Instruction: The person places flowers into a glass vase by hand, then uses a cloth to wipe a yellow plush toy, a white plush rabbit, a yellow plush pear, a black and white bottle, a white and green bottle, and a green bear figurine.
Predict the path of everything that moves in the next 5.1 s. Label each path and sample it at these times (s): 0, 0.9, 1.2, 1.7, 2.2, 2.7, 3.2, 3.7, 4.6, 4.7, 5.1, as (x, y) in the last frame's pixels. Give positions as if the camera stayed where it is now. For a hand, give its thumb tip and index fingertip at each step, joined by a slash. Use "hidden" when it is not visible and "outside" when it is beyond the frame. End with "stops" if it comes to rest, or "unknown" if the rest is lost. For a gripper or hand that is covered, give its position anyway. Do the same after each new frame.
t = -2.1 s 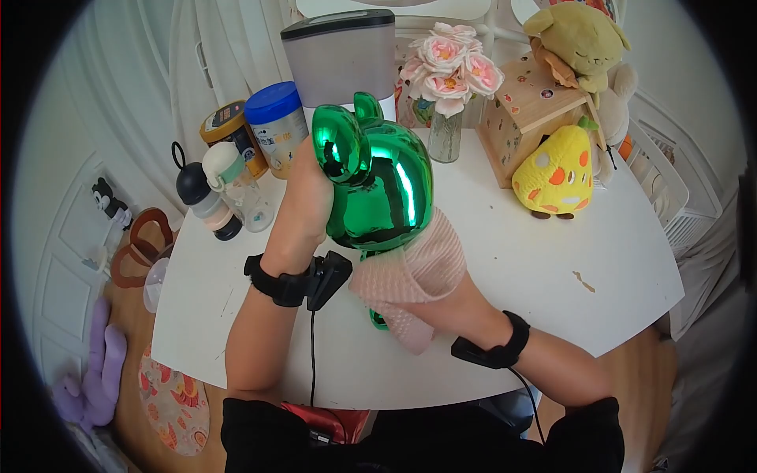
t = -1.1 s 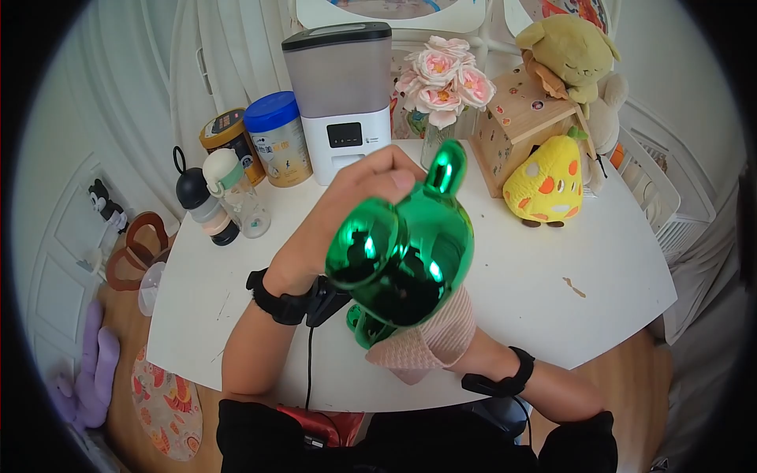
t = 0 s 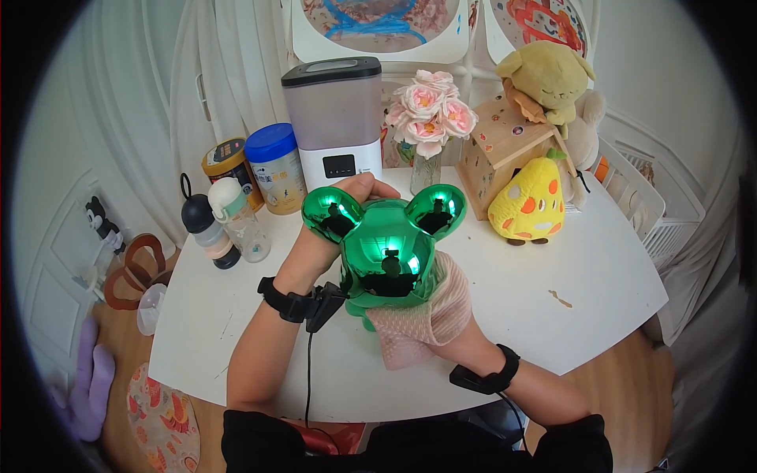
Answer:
shiny green bear figurine: (387, 258) (371, 269) (375, 266) (376, 265) (372, 267) (372, 267) (373, 268) (373, 269) (372, 261) stops
pink cloth: (426, 319) (428, 321) (426, 321) (431, 311) (432, 311) (435, 314) (436, 315) (436, 315) (438, 311) (435, 315) (451, 298)
left hand: (369, 170)/(392, 197) (341, 222)/(367, 216) (342, 219)/(368, 215) (333, 219)/(364, 214) (335, 222)/(363, 215) (336, 224)/(363, 217) (335, 223)/(364, 217) (335, 224)/(365, 219) (338, 222)/(364, 214) (341, 224)/(364, 215) (335, 228)/(359, 216)
right hand: (380, 317)/(394, 264) (371, 332)/(382, 273) (373, 331)/(378, 270) (394, 334)/(391, 293) (399, 335)/(395, 298) (402, 336)/(398, 298) (404, 337)/(402, 304) (402, 339)/(401, 300) (369, 324)/(406, 218) (372, 335)/(400, 230) (391, 316)/(417, 216)

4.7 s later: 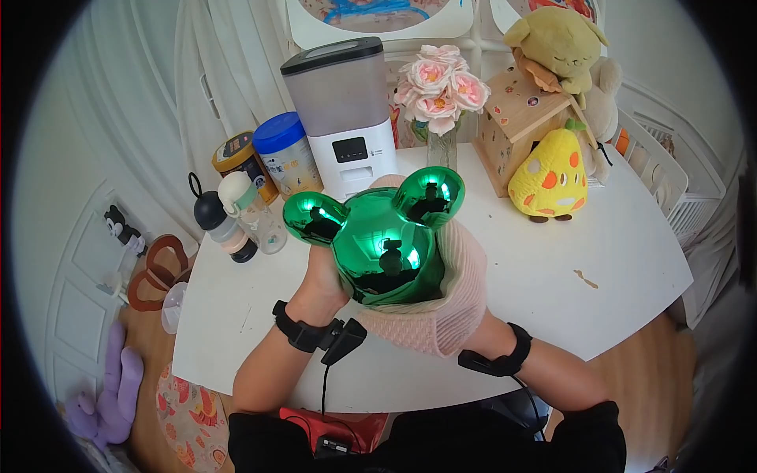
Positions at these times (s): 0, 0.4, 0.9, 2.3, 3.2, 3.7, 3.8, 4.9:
pink cloth: (451, 303) (466, 285) (471, 251) (461, 310) (444, 318) (450, 314) (450, 315) (448, 321)
right hand: (384, 326)/(411, 212) (402, 306)/(426, 197) (443, 269)/(443, 224) (441, 321)/(427, 294) (412, 336)/(403, 264) (419, 333)/(411, 258) (419, 331)/(410, 258) (417, 339)/(413, 263)

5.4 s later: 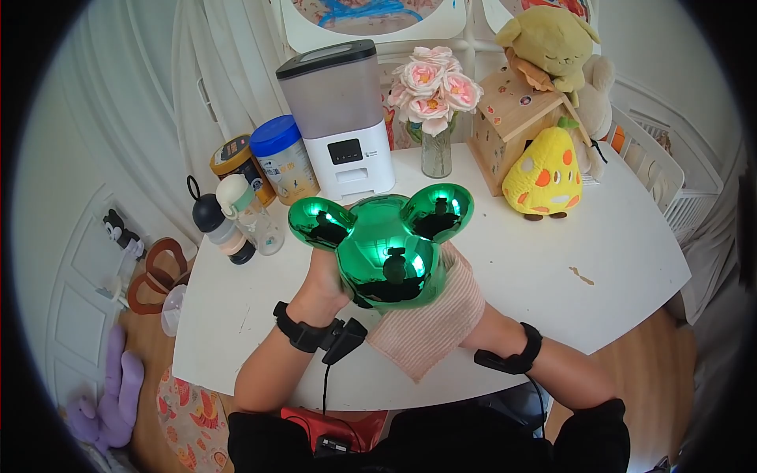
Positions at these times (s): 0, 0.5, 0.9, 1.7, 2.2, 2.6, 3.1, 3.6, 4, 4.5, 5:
shiny green bear figurine: (389, 256) (388, 257) (390, 256) (389, 256) (388, 255) (386, 247) (359, 193) (378, 161) (358, 162) (343, 217) (311, 160)
pink cloth: (434, 322) (444, 317) (437, 319) (446, 312) (448, 311) (445, 305) (467, 270) (442, 252) (454, 270) (459, 263) (521, 274)
right hand: (401, 322)/(405, 257) (416, 337)/(407, 267) (402, 331)/(405, 257) (417, 333)/(411, 280) (424, 335)/(415, 292) (428, 328)/(422, 284) (429, 304)/(436, 267) (433, 283)/(424, 243) (436, 293)/(424, 244) (471, 220)/(438, 213) (491, 278)/(475, 240)

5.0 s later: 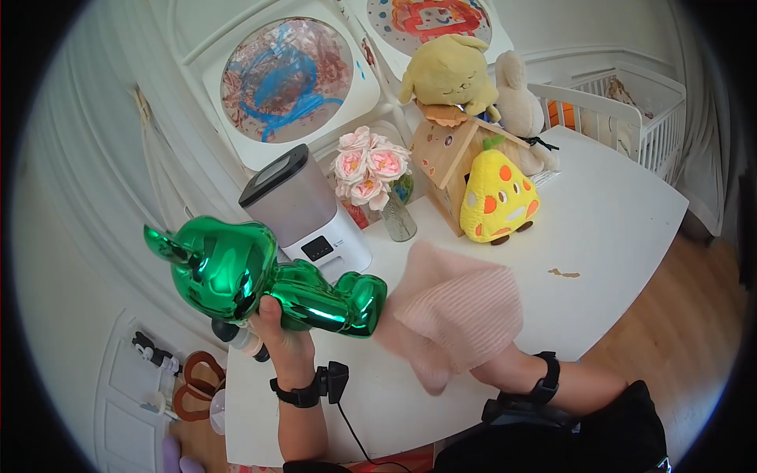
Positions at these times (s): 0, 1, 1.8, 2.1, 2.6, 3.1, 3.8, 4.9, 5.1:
shiny green bear figurine: (266, 281) (298, 268) (363, 296) (348, 280) (275, 283) (293, 281) (306, 268) stops
pink cloth: (452, 313) (481, 332) (499, 305) (499, 305) (499, 305) (499, 305) (499, 305) (492, 335) (509, 318)
left hand: (257, 302)/(271, 268) (324, 304)/(294, 260) (328, 359)/(357, 277) (309, 320)/(345, 291) (205, 332)/(189, 320) (231, 340)/(213, 338) (248, 337)/(234, 333) (285, 341)/(281, 332) (428, 367)/(434, 341)
right hand: (411, 329)/(397, 302) (471, 338)/(465, 300) (386, 279)/(353, 229) (351, 278)/(335, 217) (255, 294)/(265, 240) (274, 289)/(279, 241) (282, 312)/(283, 289) (472, 332)/(453, 310) (542, 317)/(531, 291)

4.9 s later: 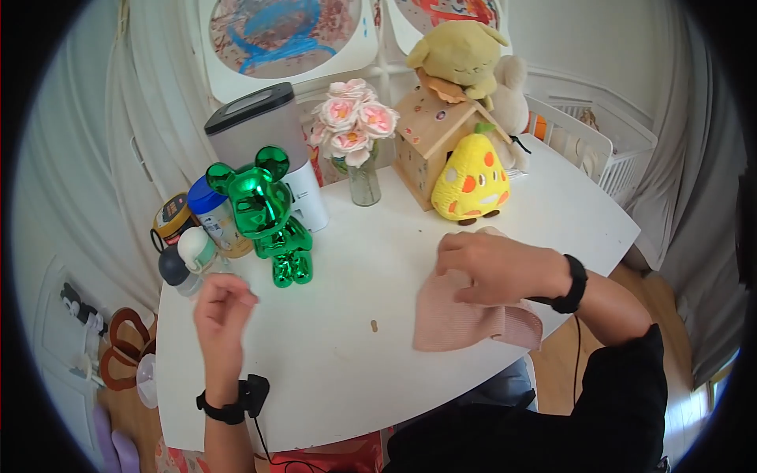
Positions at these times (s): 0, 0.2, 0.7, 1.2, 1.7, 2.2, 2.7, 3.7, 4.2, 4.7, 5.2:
pink cloth: (465, 310) (475, 297) (488, 283) (466, 328) (443, 263) (430, 324) (428, 344) (410, 325) (445, 331) (435, 355) (427, 339)
left hand: (249, 299)/(244, 287) (418, 336)/(424, 307) (432, 303)/(435, 296) (434, 382)/(450, 360) (303, 225)/(305, 226) (345, 404)/(347, 398) (345, 409)/(336, 406) (349, 354)/(347, 315) (411, 429)/(429, 385) (403, 435)/(416, 411) (386, 318)/(393, 321)
right hand: (462, 301)/(445, 277) (515, 297)/(509, 271) (546, 252)/(541, 252) (548, 260)/(547, 258) (545, 165)/(535, 169) (536, 336)/(533, 331) (520, 321)/(516, 319) (460, 296)/(457, 278) (482, 362)/(460, 344) (470, 415)/(455, 407) (466, 359)/(449, 334)

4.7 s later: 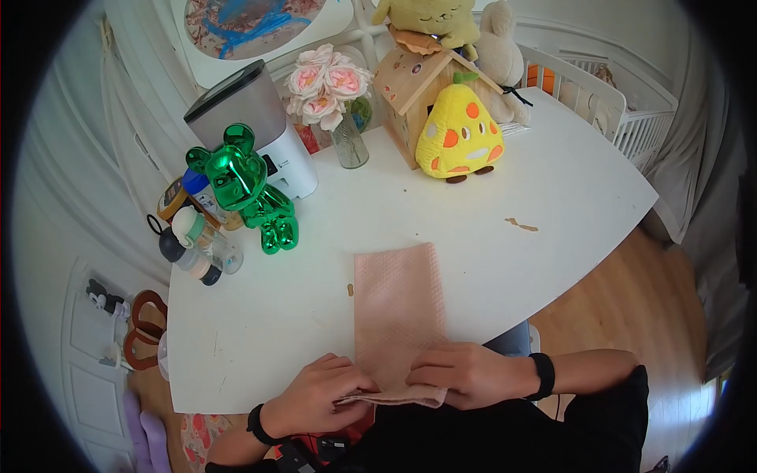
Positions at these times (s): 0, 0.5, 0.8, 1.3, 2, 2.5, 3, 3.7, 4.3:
pink cloth: (399, 325) (386, 307) (400, 290) (393, 300) (388, 290) (296, 324) (199, 335) (194, 330) (182, 331)
left hand: (362, 406)/(373, 383) (345, 283)/(355, 286) (367, 287)/(374, 273) (365, 310)/(365, 298) (396, 370)/(386, 304) (315, 361)/(296, 322) (200, 332)/(188, 312) (200, 323)/(188, 302) (276, 235)/(291, 231)
right hand: (430, 395)/(411, 384) (430, 333)/(415, 303) (429, 301)/(422, 290) (428, 311)/(430, 282) (414, 368)/(405, 307) (434, 376)/(422, 320) (435, 373)/(424, 327) (440, 371)/(426, 325) (476, 147)/(465, 108)

